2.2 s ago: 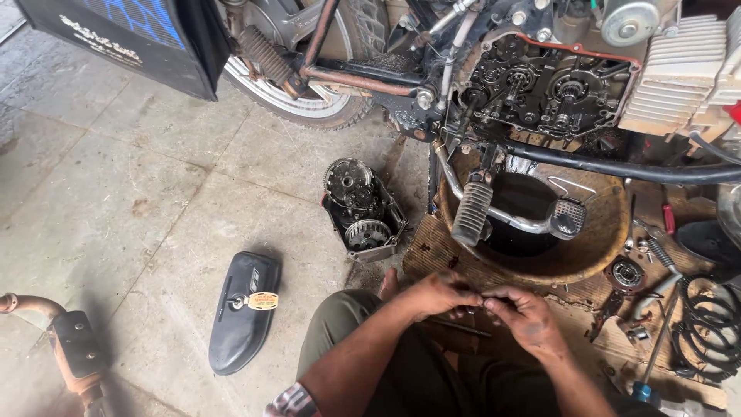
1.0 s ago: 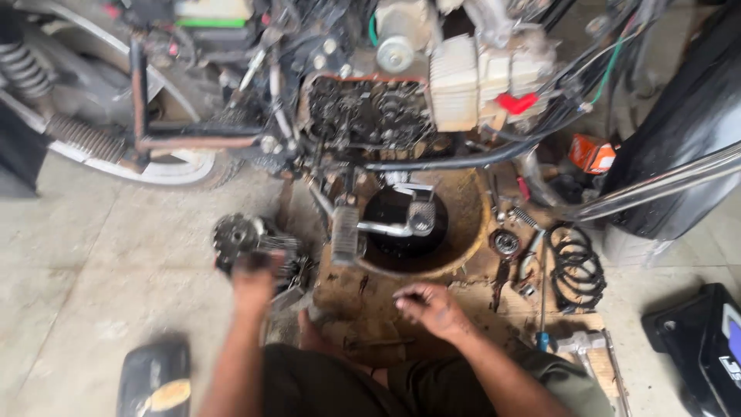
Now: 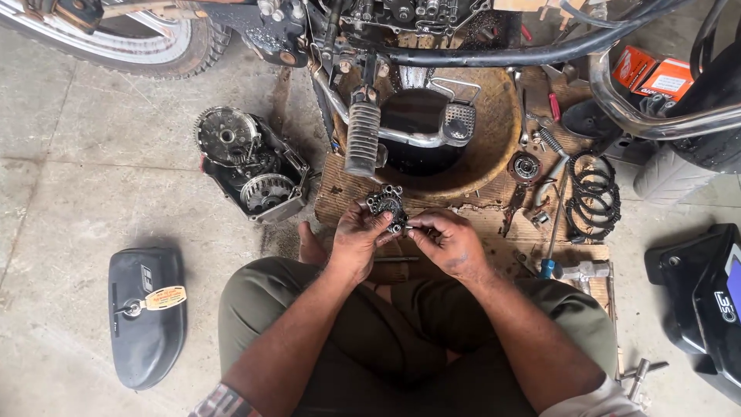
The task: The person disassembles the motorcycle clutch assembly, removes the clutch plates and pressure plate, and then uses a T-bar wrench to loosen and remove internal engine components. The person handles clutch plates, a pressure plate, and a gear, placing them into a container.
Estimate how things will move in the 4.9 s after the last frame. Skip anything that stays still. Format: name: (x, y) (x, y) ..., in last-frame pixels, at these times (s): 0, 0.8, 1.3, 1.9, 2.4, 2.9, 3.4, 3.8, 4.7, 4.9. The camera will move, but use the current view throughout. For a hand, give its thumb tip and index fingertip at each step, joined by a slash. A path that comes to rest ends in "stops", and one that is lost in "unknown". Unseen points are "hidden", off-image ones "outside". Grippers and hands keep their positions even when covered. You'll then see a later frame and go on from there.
small black clutch plate with bolt holes: (387, 208) (372, 219) (378, 216) (381, 212) (382, 210) (383, 210) (382, 213) (380, 214) (395, 216) (401, 219)
left hand: (388, 214)/(381, 203) (382, 217)/(370, 195) (385, 212)/(379, 199) (378, 209)/(377, 197) (385, 207)/(382, 195) (389, 209)/(386, 197) (387, 210)/(388, 199) (388, 211)/(386, 193) (397, 214)/(392, 199) (405, 220)/(404, 209)
right hand: (411, 235)/(412, 223) (397, 236)/(397, 224) (399, 230)/(401, 219) (503, 39)/(514, 26) outside outside outside (470, 0)/outside (509, 55)/(524, 56) (435, 206)/(439, 197)

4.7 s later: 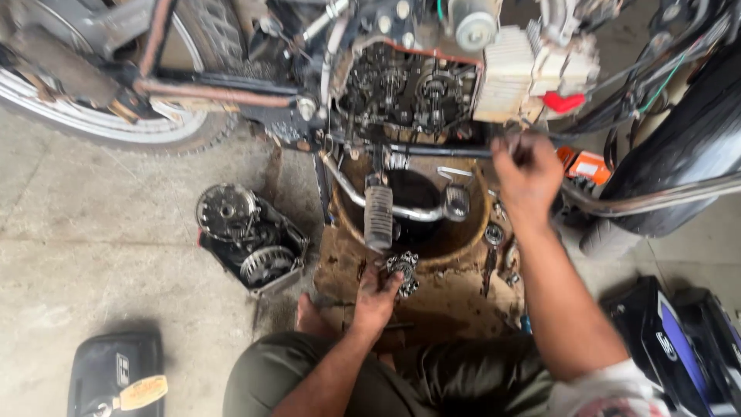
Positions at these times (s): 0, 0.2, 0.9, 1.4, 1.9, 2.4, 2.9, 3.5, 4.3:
small black clutch plate with bolt holes: (402, 272) (406, 275) (411, 277) (409, 278) (411, 277) (408, 277) (407, 279) (352, 271) (230, 211)
left hand: (397, 272)/(391, 258) (405, 278)/(402, 268) (410, 282)/(405, 268) (411, 285)/(404, 268) (409, 281)/(402, 265) (410, 285)/(403, 268) (408, 285)/(401, 268) (354, 268)/(343, 257) (236, 214)/(224, 217)
right hand: (493, 147)/(504, 148) (437, 263)/(440, 255) (427, 270)/(433, 258) (425, 272)/(432, 262) (433, 271)/(439, 260) (428, 274)/(434, 265) (426, 274)/(426, 267) (422, 269)/(418, 268) (398, 281)/(396, 276)

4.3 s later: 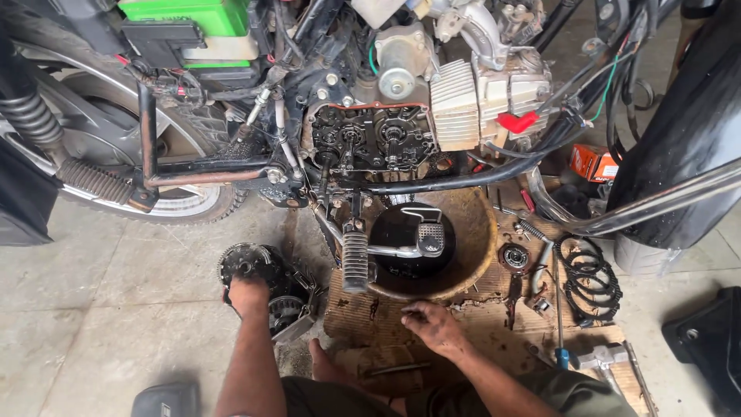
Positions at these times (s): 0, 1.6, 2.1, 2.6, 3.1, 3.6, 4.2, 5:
small black clutch plate with bolt holes: (250, 270) (262, 292) stops
red-handled screwdriver: (526, 197) hidden hidden hidden hidden (552, 241) (430, 182) (409, 178)
left hand: (255, 272)/(247, 276) (326, 278)/(328, 271) (330, 289)/(334, 283) (346, 269)/(338, 268) stops
right hand: (403, 322)/(404, 316) (569, 270)/(569, 272) (530, 218)/(533, 214) (536, 205)/(545, 199) (524, 198)/(553, 188) (574, 262)/(562, 262) (449, 186)/(449, 172) (443, 184)/(443, 172)

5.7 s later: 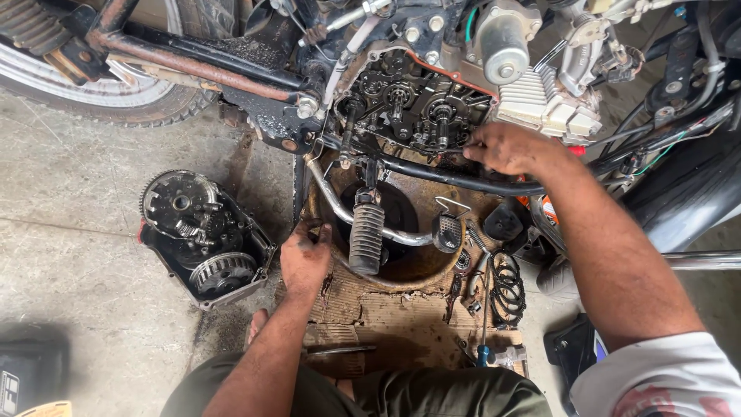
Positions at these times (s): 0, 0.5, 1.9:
red-handled screwdriver: (527, 148) (441, 169) (541, 253)
right hand: (463, 152)/(471, 156) (441, 171)/(441, 155) (529, 240)/(532, 237)

